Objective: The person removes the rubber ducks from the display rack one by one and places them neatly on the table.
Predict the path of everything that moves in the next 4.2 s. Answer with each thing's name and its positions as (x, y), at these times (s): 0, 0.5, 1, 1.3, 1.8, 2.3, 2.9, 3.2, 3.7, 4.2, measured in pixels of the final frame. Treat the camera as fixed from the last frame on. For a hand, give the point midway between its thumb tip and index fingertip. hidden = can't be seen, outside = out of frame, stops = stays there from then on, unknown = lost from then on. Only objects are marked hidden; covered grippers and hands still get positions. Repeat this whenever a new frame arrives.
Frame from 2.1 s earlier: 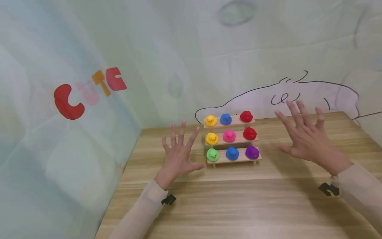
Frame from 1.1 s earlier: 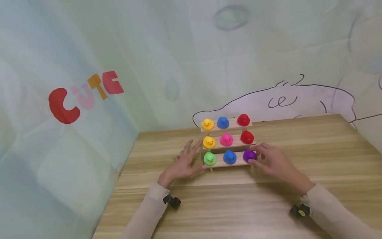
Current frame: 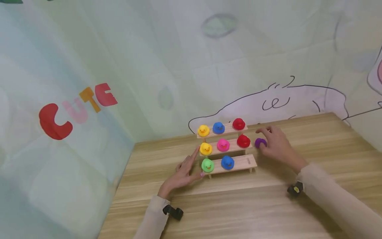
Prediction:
red rubber duck: (244, 141) (244, 140) (269, 130) (278, 135) (277, 140) stops
blue rubber duck: (227, 163) (227, 163) (227, 163) (227, 163) (227, 163) (227, 163) (227, 163) (228, 163) (263, 136) (294, 141)
right hand: (249, 139) (235, 138) (259, 129) (267, 133) (269, 141) (255, 135) (221, 158) (218, 161) (254, 137) (282, 140)

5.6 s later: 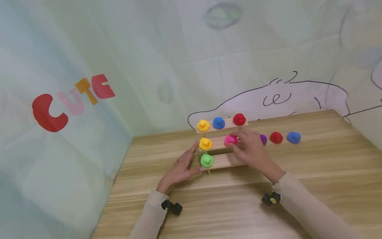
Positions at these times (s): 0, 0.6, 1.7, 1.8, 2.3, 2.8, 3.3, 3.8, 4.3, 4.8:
pink rubber duck: (230, 140) (267, 150) (268, 156) stops
green rubber duck: (207, 161) (207, 161) (207, 161) (207, 161) (211, 159) (230, 153) (245, 149) (257, 147) (270, 146) (282, 148)
right hand: (223, 140) (258, 149) (206, 158) (201, 160) (204, 158) (222, 153) (238, 148) (250, 147) (263, 146) (274, 147)

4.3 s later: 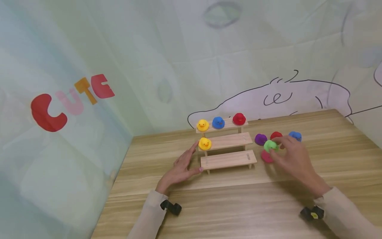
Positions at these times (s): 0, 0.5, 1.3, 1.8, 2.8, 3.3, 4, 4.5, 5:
green rubber duck: (270, 146) (282, 148) (283, 151) stops
yellow rubber duck: (205, 143) (205, 143) (205, 143) (205, 143) (212, 142) (225, 141) (255, 137) (274, 138) (287, 138)
right hand: (263, 146) (274, 147) (270, 139) (221, 140) (203, 140) (217, 139) (250, 136) (270, 138) (281, 137)

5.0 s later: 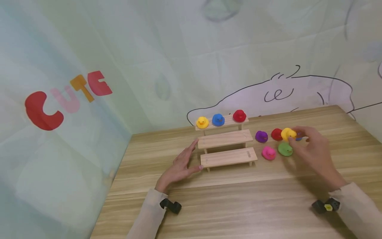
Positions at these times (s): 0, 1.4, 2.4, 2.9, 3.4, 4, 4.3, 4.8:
yellow rubber duck: (288, 135) (301, 146) stops
red rubber duck: (239, 116) (239, 116) (240, 116) (240, 116) (261, 142) (277, 149) (279, 152) (277, 161)
right hand: (282, 134) (284, 134) (230, 113) (231, 113) (251, 137) (268, 148) (270, 153) (266, 160)

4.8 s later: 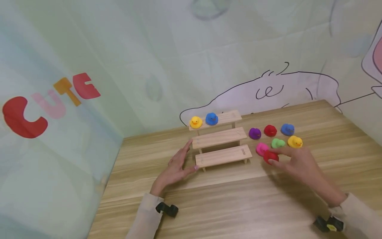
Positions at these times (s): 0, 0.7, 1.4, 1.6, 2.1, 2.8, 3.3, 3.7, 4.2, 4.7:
blue rubber duck: (211, 119) (211, 119) (211, 119) (211, 119) (211, 119) (211, 119) (219, 119) (225, 122) (236, 126) (249, 133)
right hand: (261, 156) (260, 161) (254, 144) (244, 134) (220, 120) (203, 117) (211, 117) (218, 121) (229, 125) (242, 132)

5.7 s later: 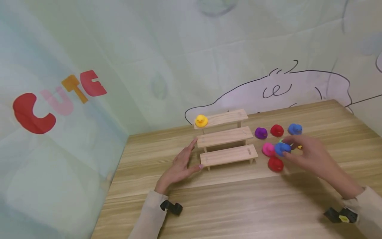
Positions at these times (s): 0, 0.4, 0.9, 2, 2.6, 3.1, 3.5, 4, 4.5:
blue rubber duck: (282, 149) (294, 156) (295, 160) hidden (296, 160) stops
yellow rubber duck: (201, 121) (201, 121) (201, 121) (201, 121) (201, 121) (202, 121) (213, 119) (226, 122) (249, 127)
right hand: (273, 149) (283, 156) (284, 161) (217, 116) (193, 118) (193, 120) (205, 118) (218, 120) (240, 126)

